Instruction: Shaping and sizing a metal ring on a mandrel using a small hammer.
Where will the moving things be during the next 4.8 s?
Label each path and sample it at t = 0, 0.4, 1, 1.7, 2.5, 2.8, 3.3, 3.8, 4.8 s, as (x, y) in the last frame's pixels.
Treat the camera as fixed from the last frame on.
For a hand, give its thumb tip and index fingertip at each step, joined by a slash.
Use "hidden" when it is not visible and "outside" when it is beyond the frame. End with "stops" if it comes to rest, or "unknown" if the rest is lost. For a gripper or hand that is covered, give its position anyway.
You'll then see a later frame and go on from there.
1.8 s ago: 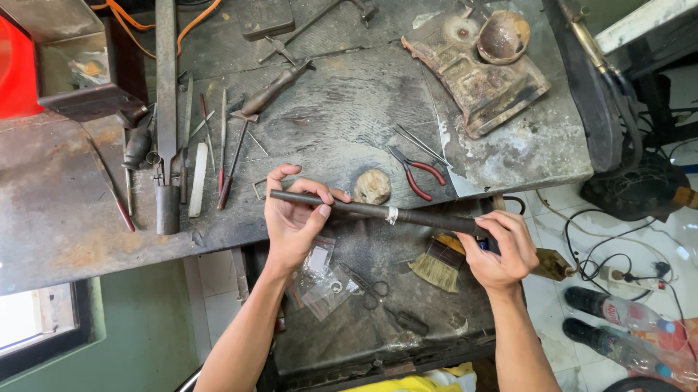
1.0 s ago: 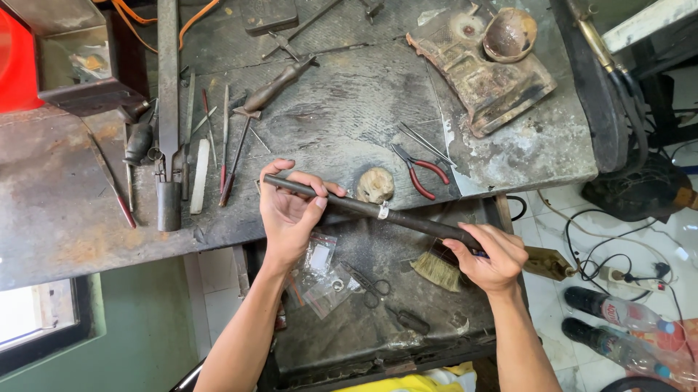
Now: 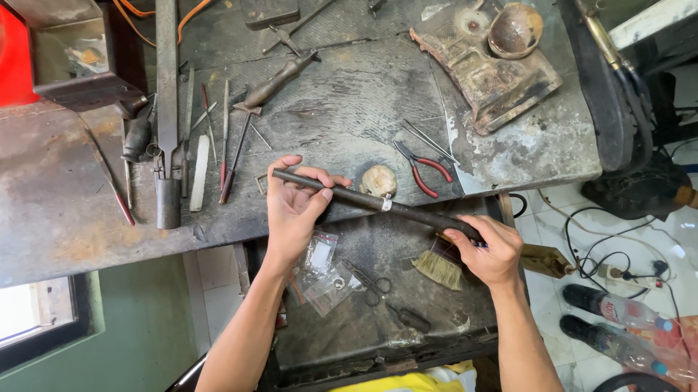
tapered steel ring mandrel: (384, 205) (384, 205) (384, 205) (384, 204) (379, 208) (379, 207) (373, 214) (387, 215) (394, 215)
silver ring: (387, 205) (387, 205) (386, 205) (386, 204) (383, 208) (383, 207) (378, 216) stops
left hand: (328, 192)/(295, 158) (329, 192)/(294, 160) (330, 192)/(295, 160) (330, 192)/(295, 160) (325, 194)/(290, 162) (324, 193)/(290, 161) (324, 194)/(281, 148) (317, 203)/(286, 187) (292, 242)/(217, 237)
right hand: (447, 225)/(458, 219) (447, 225)/(458, 219) (446, 225)/(459, 219) (447, 224)/(460, 218) (443, 229)/(452, 224) (442, 228)/(453, 224) (443, 240)/(443, 248) (489, 232)/(492, 215) (574, 201)/(553, 185)

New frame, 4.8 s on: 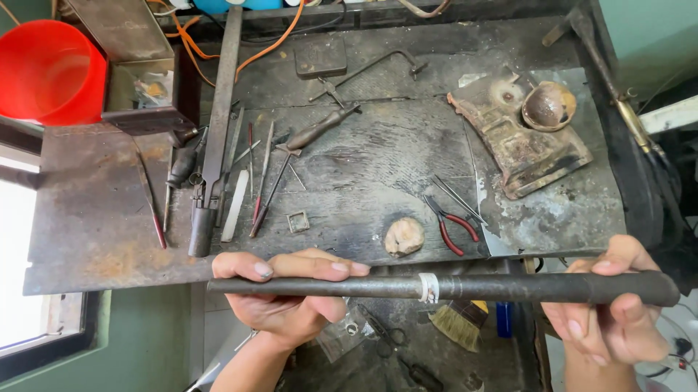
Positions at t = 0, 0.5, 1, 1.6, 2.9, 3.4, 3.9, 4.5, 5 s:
tapered steel ring mandrel: (442, 287) (442, 266) (440, 265) (443, 259) (379, 285) (364, 277) (377, 275) (411, 273) (415, 283)
silver ring: (429, 287) (424, 265) (422, 263) (418, 255) (366, 274) (367, 279) (382, 281) (418, 282) (424, 294)
left hand: (341, 302)/(268, 287) (343, 270)/(277, 254) (340, 268)/(278, 244) (338, 241)/(285, 228) (267, 188)/(298, 205) (246, 210)/(291, 231) (298, 211)/(330, 229) (387, 325)/(378, 183) (379, 367)/(379, 198)
right hand: (623, 297)/(601, 276) (624, 278)/(582, 259) (648, 276)/(577, 279) (615, 272)/(586, 269) outside/(475, 380) (444, 337)/(452, 331) (420, 329)/(423, 305) (462, 329)/(434, 343) (468, 337)/(440, 354)

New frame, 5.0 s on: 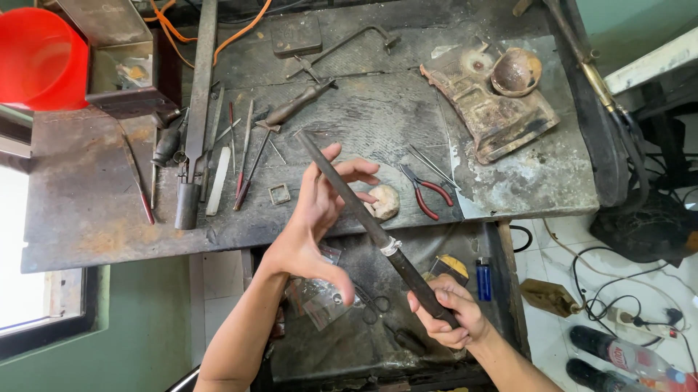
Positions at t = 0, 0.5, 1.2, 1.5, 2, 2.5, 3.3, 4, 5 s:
tapered steel ring mandrel: (382, 237) (385, 237) (397, 227) (401, 228) (395, 235) (383, 242) (390, 235) (376, 244) (371, 226)
silver ring: (390, 247) (393, 244) (403, 234) (406, 234) (401, 242) (391, 251) (397, 244) (380, 249) (371, 234)
left hand: (339, 302)/(335, 150) (391, 261)/(336, 146) (396, 249)/(374, 164) (405, 246)/(398, 188) (401, 248)/(415, 232) (387, 258)/(405, 246) (390, 251)/(406, 237) (382, 263)/(394, 240) (367, 242)/(385, 257)
right hand: (439, 293)/(414, 310) (438, 290)/(417, 308) (444, 285)/(424, 302) (445, 285)/(423, 300) (442, 291)/(417, 303) (435, 298)/(411, 308) (430, 294)/(404, 307) (418, 299)/(397, 305) (405, 281)/(401, 307)

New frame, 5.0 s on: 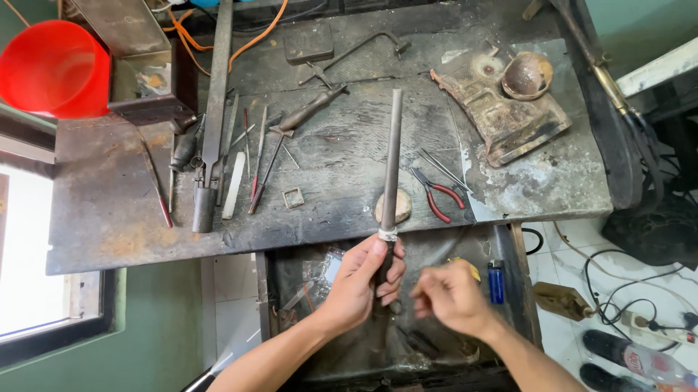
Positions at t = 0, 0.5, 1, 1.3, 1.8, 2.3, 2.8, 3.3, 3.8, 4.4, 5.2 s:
tapered steel ring mandrel: (387, 226) (317, 248) (303, 256) (314, 258) (341, 262) (341, 243) (350, 249) (352, 256) (352, 260) stops
silver ring: (387, 234) (315, 258) (301, 268) (306, 270) (329, 276) (331, 252) (341, 259) (344, 264) (344, 268) stops
small hammer: (268, 170) (268, 170) (288, 150) (393, 161) (471, 185) (521, 169) (605, 153) (639, 166) (557, 181) (606, 176) (609, 182)
left hand: (383, 242)/(400, 257) (304, 264)/(312, 274) (293, 272)/(306, 280) (300, 275)/(315, 273) (328, 280)/(329, 275) (329, 253)/(333, 254) (340, 261)/(341, 259) (343, 267)/(344, 265) (345, 270)/(344, 269) (347, 271)/(345, 273) (349, 270)/(350, 271)
right hand: (421, 280)/(416, 306) (277, 166)/(265, 152) (284, 161)/(278, 153) (401, 172)/(384, 159) (487, 209)/(481, 193) (522, 188)/(511, 174) (587, 183)/(576, 173) (615, 187)/(596, 185) (556, 215)/(539, 245) (585, 199)/(566, 203) (587, 202)/(568, 203)

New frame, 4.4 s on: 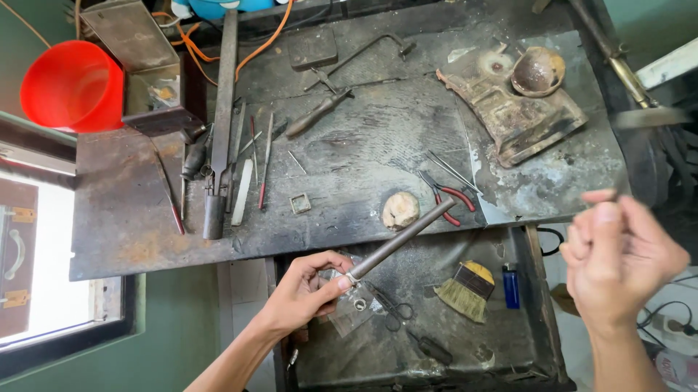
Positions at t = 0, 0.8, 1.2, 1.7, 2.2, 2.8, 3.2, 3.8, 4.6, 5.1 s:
tapered steel ring mandrel: (359, 271) (359, 271) (360, 261) (366, 250) (377, 246) (381, 246) (389, 249) stops
silver ring: (351, 280) (353, 279) (357, 268) (366, 250) (377, 244) (381, 243) (390, 242) stops
small hammer: (622, 180) (626, 186) (542, 210) (461, 264) (432, 270) (439, 269) stops
left hand: (351, 280)/(349, 281) (353, 279)/(354, 279) (351, 269)/(354, 274) (336, 247)/(354, 257) (367, 240)/(372, 265) (370, 236)/(398, 273) (365, 233)/(393, 252) (377, 237)/(385, 271) (375, 236)/(404, 253) (379, 239)/(374, 258)
right hand: (599, 204)/(579, 208) (601, 208)/(581, 208) (539, 234)/(528, 223) (465, 280)/(460, 265) (442, 281)/(436, 270) (446, 280)/(442, 267) (445, 280)/(442, 268) (448, 283)/(444, 270) stops

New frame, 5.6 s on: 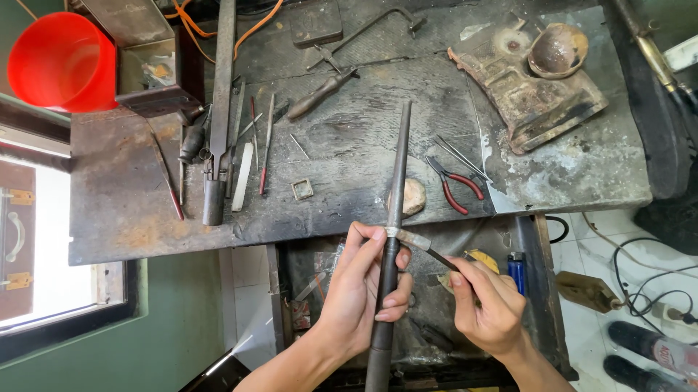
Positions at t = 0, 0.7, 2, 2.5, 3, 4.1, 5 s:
tapered steel ring mandrel: (392, 242) (394, 240) (396, 242) (373, 302) (355, 305) (353, 309) (354, 314)
silver ring: (393, 232) (394, 234) (396, 241) (366, 309) (347, 312) (344, 317) (345, 320)
small hammer: (443, 261) (446, 261) (471, 254) (522, 225) (523, 252) (518, 263) (633, 235)
left hand: (382, 230)/(377, 247) (384, 231)/(375, 251) (387, 238)/(412, 269) (364, 312)/(364, 321) (349, 315)/(359, 322) (345, 324)/(358, 323) (347, 327)/(360, 326)
right hand: (456, 272)/(449, 258) (459, 272)/(451, 258) (474, 267)/(471, 253) (536, 251)/(528, 235) (527, 284)/(515, 263) (534, 285)/(520, 276) (610, 252)/(588, 258)

